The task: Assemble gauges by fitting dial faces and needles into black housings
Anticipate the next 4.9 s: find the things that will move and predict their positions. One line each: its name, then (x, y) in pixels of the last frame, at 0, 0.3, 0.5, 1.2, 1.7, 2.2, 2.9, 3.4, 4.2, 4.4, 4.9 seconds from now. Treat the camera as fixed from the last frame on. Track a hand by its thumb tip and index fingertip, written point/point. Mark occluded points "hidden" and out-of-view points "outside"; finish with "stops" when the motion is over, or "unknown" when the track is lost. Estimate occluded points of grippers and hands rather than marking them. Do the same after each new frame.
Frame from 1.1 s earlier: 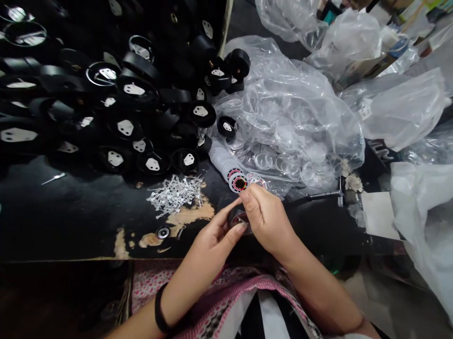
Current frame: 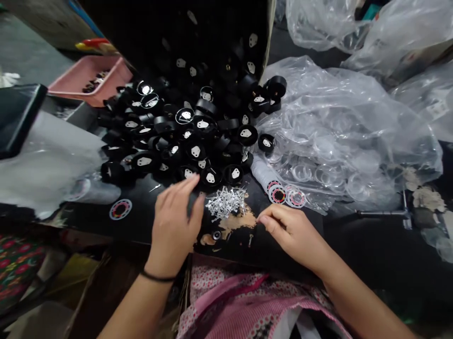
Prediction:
black round housing: (210, 177) (210, 177) (214, 179) (243, 224) (248, 221) (252, 211) (260, 226) (214, 220) (241, 212) (256, 214) (252, 219)
red and grey dial face: hidden hidden hidden (277, 192) (278, 195) (280, 205) (260, 227) (214, 220) (241, 212) (257, 215) (255, 221)
white gauge needle: hidden hidden hidden hidden hidden hidden hidden hidden (262, 216) (260, 219) (256, 224)
right hand: (262, 217)/(259, 226) (274, 214)/(271, 221) (264, 215)/(259, 216) (266, 213)/(267, 204) (287, 188)/(283, 190) (280, 203)/(276, 196) (265, 220)/(269, 215) (242, 205)/(245, 203) (264, 216)/(267, 224) (264, 219)/(266, 227) (265, 223)/(270, 236)

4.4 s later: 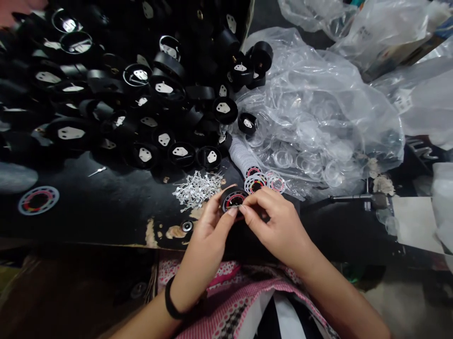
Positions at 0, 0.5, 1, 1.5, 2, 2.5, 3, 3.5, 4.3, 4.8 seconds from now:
black round housing: (233, 202) (228, 207) (239, 209) (259, 216) (256, 211) (256, 216) (258, 207) (254, 207) (253, 208) (242, 215)
red and grey dial face: (234, 202) (232, 210) (239, 209) (259, 215) (258, 215) (256, 215) (259, 209) (255, 211) (253, 211) (238, 213)
white gauge needle: (238, 207) (233, 212) (239, 209) (258, 215) (256, 214) (255, 214) hidden hidden hidden hidden
thin metal hand tool: (348, 198) (348, 198) (355, 196) (271, 218) (313, 208) (346, 201) (354, 203) stops
clear plastic cover: hidden hidden hidden hidden hidden hidden hidden hidden (254, 211) (243, 217)
left hand: (236, 203)/(235, 188) (238, 211)/(234, 199) (235, 207)/(240, 201) (255, 208)/(263, 209) (259, 212)/(263, 210) (249, 210)/(260, 210) (257, 202)/(261, 195) (254, 207)/(254, 199) (260, 207)/(257, 191) (252, 213)/(249, 199)
right hand: (242, 207)/(244, 216) (243, 212)/(248, 225) (372, 187)/(355, 190) (289, 209)/(277, 219) (251, 226)/(251, 238) (373, 194)/(367, 189) (262, 212)/(260, 210) (264, 205)/(262, 210) (257, 200)/(249, 194) (248, 182)/(247, 205)

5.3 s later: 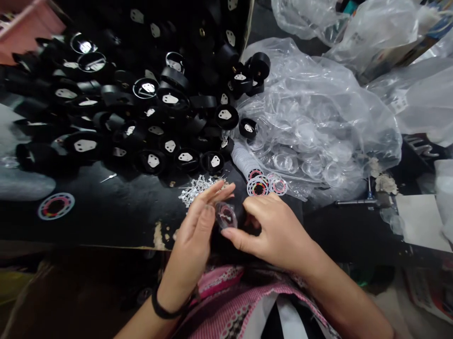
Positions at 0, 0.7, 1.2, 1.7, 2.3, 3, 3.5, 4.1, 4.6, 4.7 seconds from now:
black round housing: (226, 218) (214, 240) hidden hidden hidden hidden hidden hidden hidden hidden
black round housing: (214, 161) (214, 161) (212, 161) (216, 208) (221, 204) (227, 207) (243, 206) (241, 211) (198, 217) (189, 218)
red and grey dial face: (258, 186) (258, 186) (258, 186) (258, 186) (256, 187) (252, 195) (246, 206) (242, 214) (197, 218) (188, 219)
left hand: (213, 200)/(226, 186) (199, 212)/(214, 234) (148, 233)/(156, 225) (220, 220)/(207, 192) (205, 198)/(221, 190) (207, 202)/(224, 193) (236, 204)/(240, 193) (242, 215)/(242, 200) unknown
right hand: (219, 231)/(243, 227) (200, 258)/(226, 258) (212, 171)/(211, 147) (230, 196)/(232, 201) (270, 180)/(263, 180) (253, 196)/(258, 198) (254, 197)/(250, 197) (246, 206)/(256, 203) (225, 193)/(228, 195) (223, 191)/(225, 192)

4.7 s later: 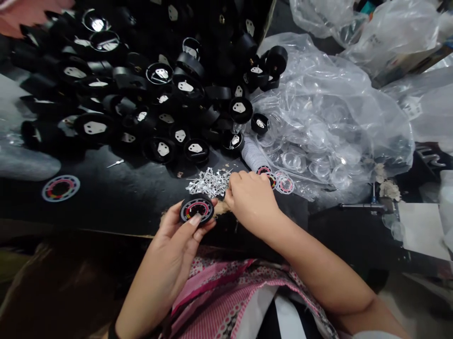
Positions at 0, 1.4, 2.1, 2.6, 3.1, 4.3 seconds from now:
black round housing: (197, 210) (214, 191) (244, 197) (246, 202) hidden (277, 213)
red and grey dial face: (197, 211) (213, 191) (246, 198) (249, 204) hidden (280, 213)
white gauge needle: hidden (232, 192) (249, 202) (249, 207) (247, 212) (277, 212)
thin metal hand tool: (360, 205) (360, 205) (360, 205) (360, 205) (360, 205) (299, 217)
left hand: (202, 209)/(199, 200) (213, 193)/(222, 187) (247, 199)/(244, 184) (250, 208)/(246, 196) unknown
right hand: (231, 186)/(232, 187) (238, 191)/(237, 193) (256, 202)/(255, 209) (256, 205)/(259, 215) (265, 212)/(280, 224) (308, 237)/(311, 260)

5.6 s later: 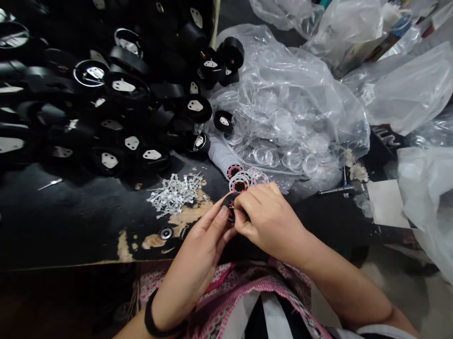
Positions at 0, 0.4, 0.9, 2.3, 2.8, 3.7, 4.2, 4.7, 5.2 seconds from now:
black round housing: (231, 206) (233, 203) (236, 194) hidden hidden hidden hidden hidden hidden
black round housing: (109, 160) (109, 160) (109, 160) (103, 158) (208, 228) (207, 209) (213, 207) (218, 214) (218, 219)
red and grey dial face: (232, 210) (234, 203) (236, 195) hidden hidden hidden hidden hidden hidden
red and grey dial face: (239, 184) (239, 184) (239, 184) (239, 184) (239, 184) (233, 190) (216, 206) (222, 215) (219, 221)
clear plastic cover: hidden (273, 159) (238, 188) hidden hidden hidden hidden hidden hidden
left hand: (235, 205)/(238, 199) (227, 201)/(232, 193) (224, 191)/(238, 191) (121, 168)/(103, 136) (212, 231)/(214, 211) (186, 201)/(205, 192) (208, 206)/(215, 192) (215, 212)/(220, 196) (221, 221)/(223, 204)
right hand: (239, 207)/(238, 211) (265, 167)/(264, 162) (247, 197)/(241, 183) (216, 207)/(217, 219) (207, 221)/(210, 216) (237, 193)/(236, 181) (221, 198)/(217, 196) (223, 204)/(227, 204) (224, 211)/(229, 208)

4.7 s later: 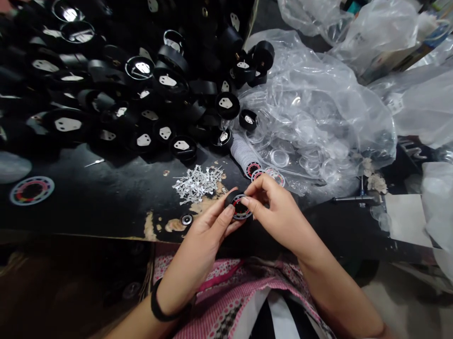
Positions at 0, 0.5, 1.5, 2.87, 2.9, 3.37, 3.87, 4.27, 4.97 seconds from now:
black round housing: (239, 205) (237, 211) (191, 201) (224, 195) (224, 195) (224, 207) (246, 211) (274, 215) (272, 212)
red and grey dial face: (241, 207) (237, 213) (193, 201) (228, 198) (228, 199) (236, 204) (246, 211) (269, 214) (270, 213)
white gauge needle: hidden hidden hidden (228, 202) (228, 202) (237, 206) (246, 210) (266, 213) (267, 212)
thin metal hand tool: (350, 198) (350, 198) (350, 198) (350, 198) (350, 198) (351, 197) (351, 196) (351, 195) (280, 214)
left hand: (236, 203)/(239, 189) (240, 213)/(241, 198) (193, 201)/(199, 195) (230, 203)/(227, 187) (230, 203)/(227, 188) (230, 211)/(230, 193) (244, 205)/(248, 202) (260, 209)/(269, 210) (269, 207)/(275, 207)
right hand: (244, 197)/(248, 197) (242, 205)/(247, 202) (225, 187)/(227, 189) (238, 200)/(238, 211) (238, 200)/(238, 211) (239, 205)/(240, 223) (362, 192)/(350, 184) (361, 187)/(353, 184) (280, 201)/(271, 206)

